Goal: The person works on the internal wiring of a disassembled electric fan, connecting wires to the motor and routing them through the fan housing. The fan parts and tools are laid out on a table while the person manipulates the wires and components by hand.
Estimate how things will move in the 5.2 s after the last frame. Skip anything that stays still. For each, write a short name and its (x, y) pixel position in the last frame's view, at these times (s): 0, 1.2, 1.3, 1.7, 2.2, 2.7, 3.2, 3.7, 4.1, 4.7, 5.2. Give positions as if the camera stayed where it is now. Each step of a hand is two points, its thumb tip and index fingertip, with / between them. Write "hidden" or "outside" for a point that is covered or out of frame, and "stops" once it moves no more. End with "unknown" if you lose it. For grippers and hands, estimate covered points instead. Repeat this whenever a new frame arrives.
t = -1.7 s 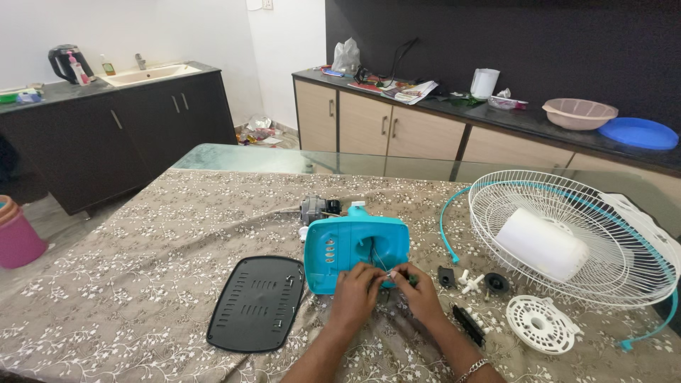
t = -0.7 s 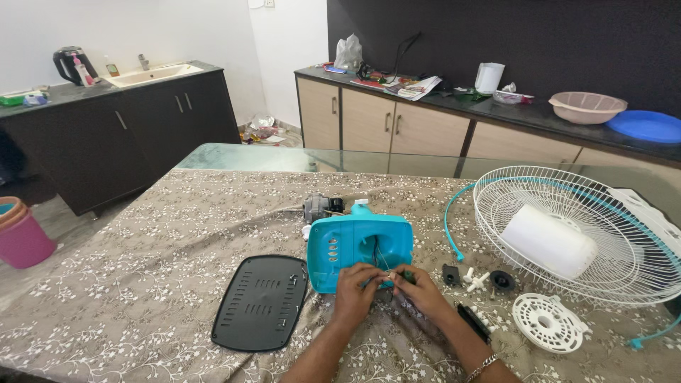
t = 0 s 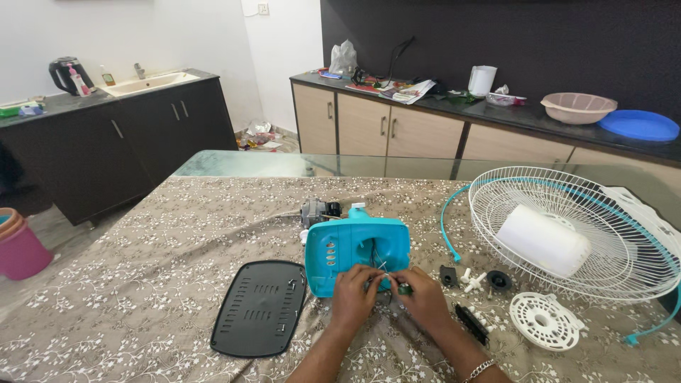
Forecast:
white cylindrical capacitor: hidden hidden hidden (378, 306) (379, 331) (379, 333) (379, 329) (379, 328) (378, 327) (379, 330) (386, 326)
green-handled screwdriver: (404, 288) (408, 283) (409, 280) (426, 269) (424, 272) (430, 272) (419, 282) (417, 284) (418, 284) (412, 284) (409, 287)
left hand: (381, 278)/(381, 274) (383, 281)/(383, 276) (381, 280)/(383, 276) (384, 281)/(386, 276) (400, 307)/(403, 302) (401, 312)/(403, 304) (398, 308)/(398, 301) (399, 308)/(397, 299) (399, 307)/(396, 299) (393, 305)/(393, 299) (395, 310)/(392, 304)
right hand: (391, 283)/(394, 274) (393, 277)/(393, 270) (393, 276)/(392, 274) (415, 260)/(406, 259) (432, 256)/(422, 275) (443, 257)/(428, 276) (422, 269)/(421, 289) (420, 271)/(419, 291) (421, 272)/(420, 291) (412, 271)/(415, 291) (408, 275)/(413, 295)

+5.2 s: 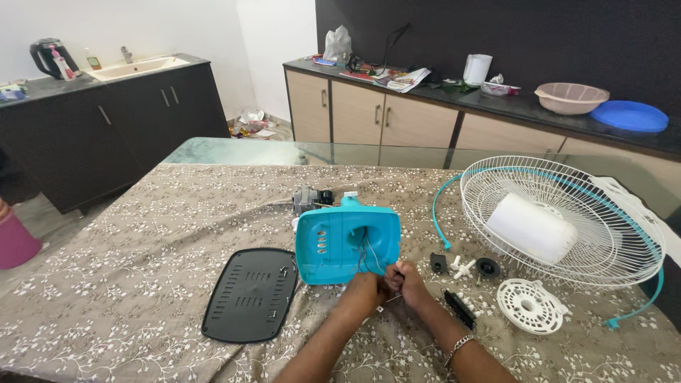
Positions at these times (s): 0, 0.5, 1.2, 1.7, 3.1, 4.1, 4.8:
white cylindrical capacitor: (377, 311) hidden hidden (368, 311) (366, 313) (367, 295) (370, 292)
green-handled screwdriver: (399, 273) (392, 272) (424, 263) (410, 267) (402, 268) (404, 263) (401, 261)
left hand: (385, 295)/(383, 289) (383, 298)/(380, 291) (388, 290)/(387, 284) (387, 291)/(385, 282) (384, 288)/(383, 285) (376, 263)/(374, 259) (376, 262)/(377, 261)
right hand: (399, 262)/(403, 281) (395, 265)/(398, 284) (430, 251)/(422, 269) (413, 256)/(412, 275) (404, 254)/(404, 274) (387, 261)/(384, 257) (386, 258)/(382, 259)

